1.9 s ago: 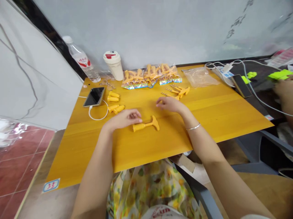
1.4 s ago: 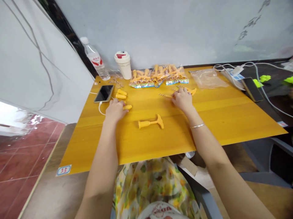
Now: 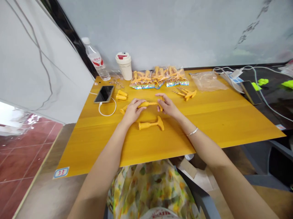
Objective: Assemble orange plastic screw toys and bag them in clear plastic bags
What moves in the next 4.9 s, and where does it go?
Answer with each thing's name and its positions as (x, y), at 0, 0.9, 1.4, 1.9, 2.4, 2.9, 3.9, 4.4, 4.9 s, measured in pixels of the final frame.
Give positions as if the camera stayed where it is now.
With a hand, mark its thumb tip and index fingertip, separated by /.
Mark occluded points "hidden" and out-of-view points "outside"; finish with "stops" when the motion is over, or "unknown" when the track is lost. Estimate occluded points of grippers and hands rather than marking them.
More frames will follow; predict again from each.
orange T-handle screw: (156, 105) (155, 104) (157, 105) (154, 104) (154, 103) (157, 107) (157, 116) (156, 118) (156, 118)
orange plastic sleeve cap: (143, 105) (142, 106) (144, 107) (142, 107) (140, 106) (141, 109) (147, 117) (143, 121) (143, 121)
orange T-handle screw: (186, 96) (186, 96) (186, 96) (186, 96) (186, 96) (186, 96) (185, 94) (185, 94) (163, 94)
orange plastic sleeve cap: (124, 109) (124, 109) (124, 109) (124, 109) (124, 109) (124, 109) (124, 109) (128, 108) (137, 103)
left hand: (146, 107)/(146, 102) (149, 108)/(147, 104) (150, 108)/(149, 104) (149, 108)/(147, 104) (148, 106)/(146, 103) (150, 109)/(150, 106) (146, 115)/(147, 113) (131, 109)/(129, 106) (138, 105)/(137, 101)
right hand: (157, 99)/(155, 97) (155, 101)/(152, 98) (158, 94)/(155, 110) (157, 98)/(156, 108) (158, 100)/(153, 102) unknown

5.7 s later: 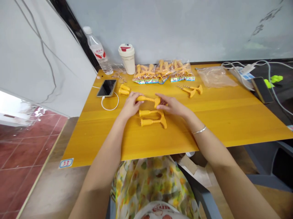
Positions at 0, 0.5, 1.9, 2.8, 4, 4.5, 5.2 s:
orange T-handle screw: (154, 101) (156, 95) (153, 109) stops
orange plastic sleeve cap: (141, 99) (142, 96) (143, 110) stops
orange T-handle screw: (191, 92) (191, 92) (189, 90) (167, 90) (161, 100) (162, 97) (160, 95)
orange plastic sleeve cap: (124, 92) (124, 92) (127, 92) (143, 97) (145, 99) stops
left hand: (142, 101)/(144, 96) (145, 99)/(144, 95) (134, 96)/(131, 90) (144, 99)/(144, 94) (149, 101)/(150, 96) (153, 103)/(151, 97) (150, 100)/(149, 95)
right hand: (156, 107)/(154, 97) (161, 95)/(157, 91) (188, 91)/(192, 87) (166, 93)/(165, 90) (164, 89)/(159, 94) (160, 103)/(158, 90) (157, 99)/(158, 91)

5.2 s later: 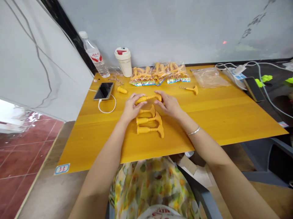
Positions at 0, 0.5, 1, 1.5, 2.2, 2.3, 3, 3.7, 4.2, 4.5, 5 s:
orange plastic sleeve cap: (141, 111) (141, 111) (141, 111) (141, 111) (141, 111) (141, 111) (141, 111) (141, 111) (141, 111) (137, 116) (137, 114)
orange T-handle screw: (156, 96) (142, 87) (150, 106) (150, 106) (150, 106) (150, 106) (150, 106) (150, 106) (150, 106) (146, 106) (151, 101)
orange plastic sleeve cap: (141, 100) (132, 94) (139, 108) (139, 108) (139, 108) (139, 108) (139, 108) (139, 108) (139, 108) (139, 109) (140, 105)
orange T-handle screw: (194, 89) (194, 89) (189, 89) (179, 88) (156, 95) (156, 96) (153, 98) (152, 94) (150, 98) (151, 96) (151, 94)
orange plastic sleeve cap: (122, 90) (122, 90) (122, 90) (131, 95) (142, 101) (141, 100) (138, 100) (140, 96) stops
left hand: (147, 101)/(146, 96) (135, 95)/(135, 92) (134, 96)/(135, 97) (131, 98)/(131, 94) (144, 103)/(145, 97) (143, 103)/(144, 97) (143, 102)/(143, 96) (143, 98)/(142, 92) (129, 92)/(133, 90) (131, 94)/(136, 90) (126, 93)/(133, 88)
right hand: (153, 101)/(154, 92) (151, 108)/(149, 108) (184, 90)/(187, 84) (177, 90)/(177, 87) (156, 98)/(154, 94) (154, 103)/(153, 95) (153, 104)/(152, 93) (151, 95)/(150, 89) (146, 100)/(151, 92) (142, 107)/(148, 97) (139, 116)/(143, 103)

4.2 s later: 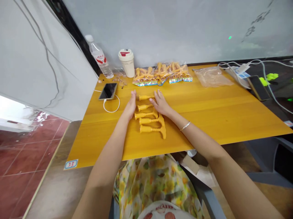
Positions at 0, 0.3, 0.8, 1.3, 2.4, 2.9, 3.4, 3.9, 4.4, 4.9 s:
orange T-handle screw: (150, 106) (149, 105) (154, 101) stops
clear plastic bag: (213, 77) (213, 77) (213, 77) (213, 77) (213, 77) (211, 78) (152, 84) (107, 69) (130, 85) (115, 84)
left hand: (132, 92)/(136, 90) (134, 93)/(138, 90) (130, 93)/(136, 88) (129, 93)/(136, 88) (122, 93)/(129, 88) (123, 94)/(129, 88) (148, 102)/(145, 88) (115, 91)/(112, 82) (127, 97)/(129, 96) (121, 95)/(125, 96)
right hand: (149, 100)/(154, 92) (145, 106)/(151, 96) (142, 115)/(145, 103) (140, 117)/(145, 105) (201, 84)/(206, 80) (209, 78)/(206, 78) (144, 116)/(137, 109) (160, 97)/(156, 90) (160, 97)/(154, 93) (157, 96)/(152, 93)

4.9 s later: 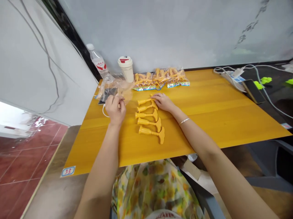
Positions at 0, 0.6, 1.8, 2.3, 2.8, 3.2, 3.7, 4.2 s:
orange T-handle screw: (152, 105) (152, 105) (149, 104) (145, 102) hidden hidden hidden hidden
orange plastic sleeve cap: (142, 109) (142, 109) (140, 103) (128, 97) (122, 107) (115, 119) hidden hidden
orange T-handle screw: (151, 99) (151, 98) hidden hidden (148, 98) (148, 98) (150, 101) (169, 98)
orange plastic sleeve cap: (142, 102) (143, 102) hidden hidden hidden hidden (143, 103) (159, 96)
clear plastic bag: (114, 89) (118, 95) (120, 96) (124, 93) (118, 101) (117, 112) (130, 109) (135, 108)
left hand: (120, 100)/(124, 100) (134, 104)/(137, 103) (135, 100)/(136, 100) (151, 110)/(152, 110) (153, 112)/(155, 111) (140, 103)/(139, 102) (130, 98)/(128, 96) (124, 96)/(125, 96)
right hand: (155, 100)/(151, 98) (153, 102)/(154, 101) (146, 105)/(149, 102) (146, 107)/(144, 104) unknown

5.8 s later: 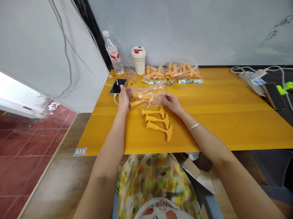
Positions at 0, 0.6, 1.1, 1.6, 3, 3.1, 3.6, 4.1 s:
orange T-handle screw: (148, 100) (151, 102) (152, 103) (152, 104) (160, 102) (160, 102) (159, 99) (159, 100)
orange plastic sleeve cap: (135, 103) (138, 104) (140, 105) (141, 105) (149, 97) stops
orange T-handle screw: (150, 96) (154, 96) (154, 99) (155, 100) (164, 95) stops
orange plastic sleeve cap: (137, 95) (140, 96) (142, 98) (143, 97) (154, 91) (154, 91) (152, 90) (152, 91)
clear plastic bag: (146, 97) (151, 99) (152, 100) (153, 101) (157, 99) stops
left hand: (121, 84)/(131, 89) (131, 85)/(137, 90) (132, 86)/(139, 91) (133, 85)/(139, 91) (141, 98)/(140, 94) (140, 99)/(140, 94) (138, 97)/(140, 90) (138, 96)/(141, 91)
right hand: (162, 98)/(159, 97) (157, 99)/(156, 93) (154, 105)/(151, 97) (152, 109)/(154, 100) (168, 92)/(169, 100) (167, 93)/(168, 100) (166, 99)/(164, 100) (161, 114)/(158, 110)

